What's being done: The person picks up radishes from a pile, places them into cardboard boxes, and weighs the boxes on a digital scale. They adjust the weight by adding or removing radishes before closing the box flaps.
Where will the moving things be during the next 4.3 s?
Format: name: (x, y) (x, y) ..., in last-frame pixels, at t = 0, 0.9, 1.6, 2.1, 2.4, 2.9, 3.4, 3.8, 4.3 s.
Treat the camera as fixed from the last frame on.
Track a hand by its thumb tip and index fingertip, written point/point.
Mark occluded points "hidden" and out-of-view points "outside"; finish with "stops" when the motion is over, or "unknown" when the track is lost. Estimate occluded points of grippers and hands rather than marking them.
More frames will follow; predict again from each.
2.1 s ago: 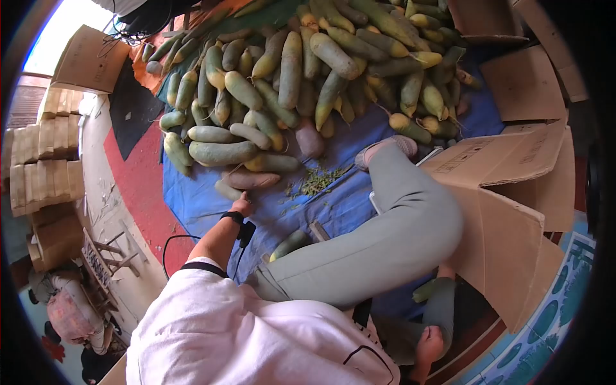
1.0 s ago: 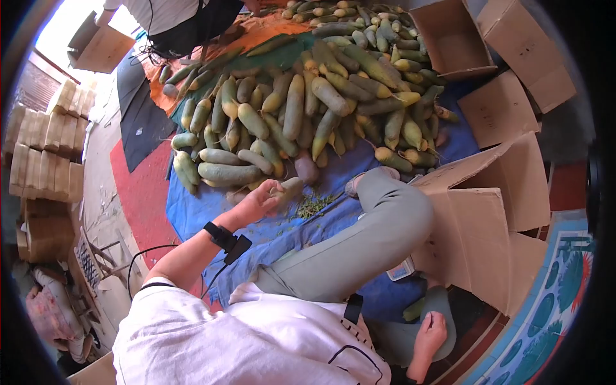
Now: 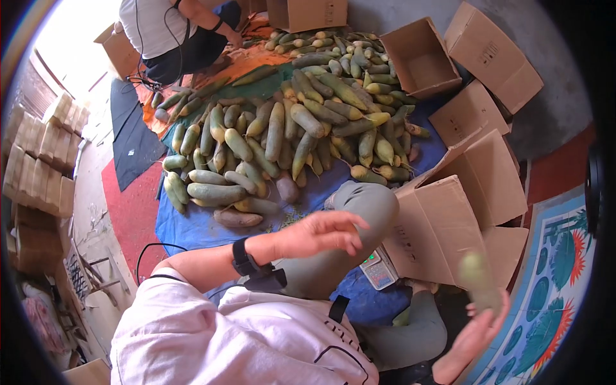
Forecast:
medium grey-green radish: (241, 181) (241, 181) (241, 181) (242, 180) (242, 180) (255, 178) (342, 189) (387, 264) (499, 268)
left hand: (351, 238)/(367, 229) (235, 217)/(236, 210) (242, 194)/(244, 181) (248, 184)/(249, 178) (246, 183)/(244, 176) (257, 183)/(247, 173) (325, 189)/(330, 176) (373, 249)/(384, 240) (288, 208)/(286, 210)
right hand: (491, 307)/(500, 287) (495, 255)/(491, 256) (496, 262)/(489, 264) (496, 265)/(489, 268) (495, 265)/(488, 268) (490, 264)/(484, 264) (467, 266)/(479, 254) (385, 301)/(410, 271) (503, 269)/(511, 265)

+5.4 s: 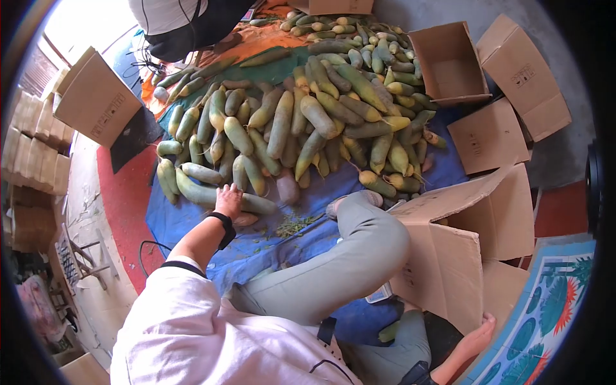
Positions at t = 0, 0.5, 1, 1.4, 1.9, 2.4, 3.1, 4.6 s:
large curved green radish: (202, 193) (198, 202) (193, 213) (192, 211) (215, 179) (237, 178) (222, 165) (377, 249)
left hand: (237, 204)/(239, 195) (232, 206)/(233, 200) (225, 219)/(224, 217) (208, 206)/(204, 194) (209, 176)/(199, 162) (224, 171)/(216, 158) (207, 178)/(192, 179) (273, 310)/(312, 240)
right hand: (490, 319)/(485, 315) (493, 319)/(489, 314) (493, 319)/(487, 314) (492, 318)/(487, 313) (489, 319)/(485, 315) (487, 322)/(484, 316) (488, 321)/(483, 317) (449, 356)/(497, 346)

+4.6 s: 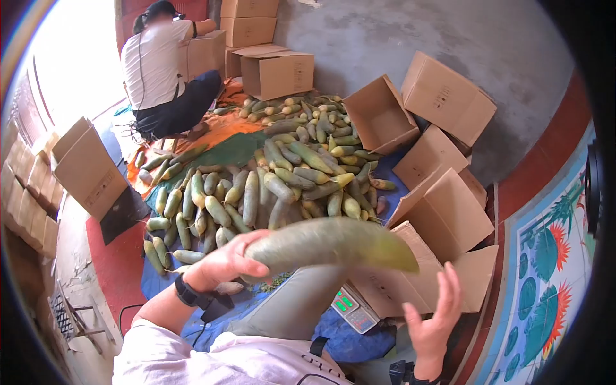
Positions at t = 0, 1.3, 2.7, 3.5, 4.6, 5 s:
large curved green radish: (327, 245) (448, 262) hidden hidden hidden hidden
left hand: (267, 273)/(283, 242) (383, 266)/(387, 233) (382, 252)/(385, 224) (393, 257)/(396, 231) (291, 219)/(291, 215) (224, 279)/(221, 273)
right hand: (415, 301)/(447, 274) (453, 281)/(466, 258) (448, 310)/(456, 298) (436, 324)/(439, 320) (436, 320)/(436, 321) (434, 322)/(434, 323)

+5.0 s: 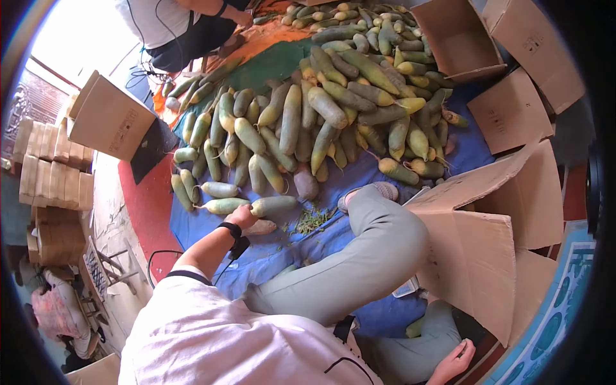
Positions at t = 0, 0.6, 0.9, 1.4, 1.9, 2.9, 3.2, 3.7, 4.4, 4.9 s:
plump green radish with thin root: (274, 206) (274, 206) (274, 206) (274, 206) (276, 202) (290, 178) (415, 261) (444, 344) (525, 292) hidden
left hand: (254, 217)/(252, 209) (261, 213)/(255, 202) (245, 213)/(243, 213) (251, 215)/(249, 217) (253, 217)/(254, 219) (259, 185)/(259, 197) outside outside (265, 235)/(262, 227) (258, 234)/(261, 224)
right hand: (467, 341)/(467, 339) (465, 344)/(467, 342) (464, 342)/(466, 340) (464, 344)/(466, 342) (465, 341)/(467, 340) (471, 343)/(476, 338) (442, 355)/(485, 335) (413, 348)/(460, 333) (526, 306)/(533, 295) (512, 299)/(512, 296)

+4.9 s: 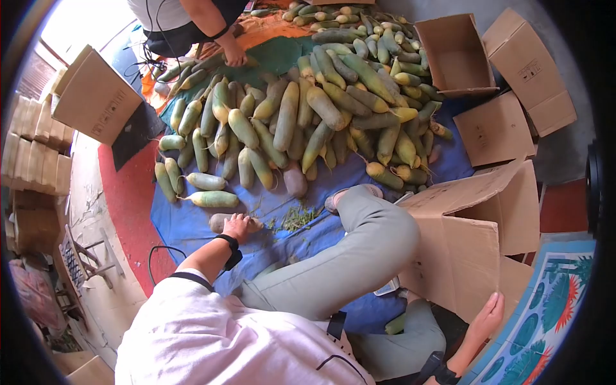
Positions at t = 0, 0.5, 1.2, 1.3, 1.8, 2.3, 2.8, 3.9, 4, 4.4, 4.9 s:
reddish-brown radish: (236, 224) (234, 232) (264, 121) (257, 121) stops
light green radish with yellow tip: (214, 199) (214, 199) (214, 199) (214, 199) (214, 199) (213, 198) (209, 206) (307, 140) stops
left hand: (245, 230)/(248, 219) (252, 226)/(251, 223) (253, 120)/(239, 94) (257, 127)/(246, 100) (232, 183)/(216, 165) (223, 212)/(229, 194) (234, 206)/(233, 203) (286, 139)/(282, 118) (281, 168)/(278, 150) (281, 215)/(280, 210) (308, 217)/(306, 210)
right hand: (494, 296)/(494, 293) (493, 296)/(498, 296) (488, 295)/(495, 296) (487, 296)/(494, 297) (486, 296)/(495, 296) (488, 296)/(500, 297) (488, 297)/(498, 297) (483, 297)/(495, 297) (484, 297)/(495, 296) (485, 300)/(499, 294) (482, 334)/(497, 328)

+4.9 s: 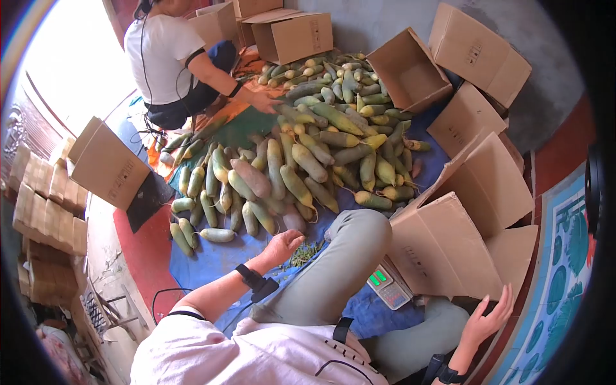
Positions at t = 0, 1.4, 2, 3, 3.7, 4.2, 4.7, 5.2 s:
left hand: (302, 240)/(301, 236) (293, 250)/(294, 248) (271, 263)/(269, 262) (324, 255)/(317, 250) (318, 248)/(312, 232) (326, 255)/(324, 242) (338, 242)/(336, 240) (370, 270)/(381, 238)
right hand: (493, 298)/(507, 285) (469, 327)/(479, 319) (470, 332)/(476, 325) (469, 332)/(474, 325) (469, 332)/(472, 326) (469, 328)/(472, 322) (466, 323)/(471, 316) (464, 320)/(469, 315)

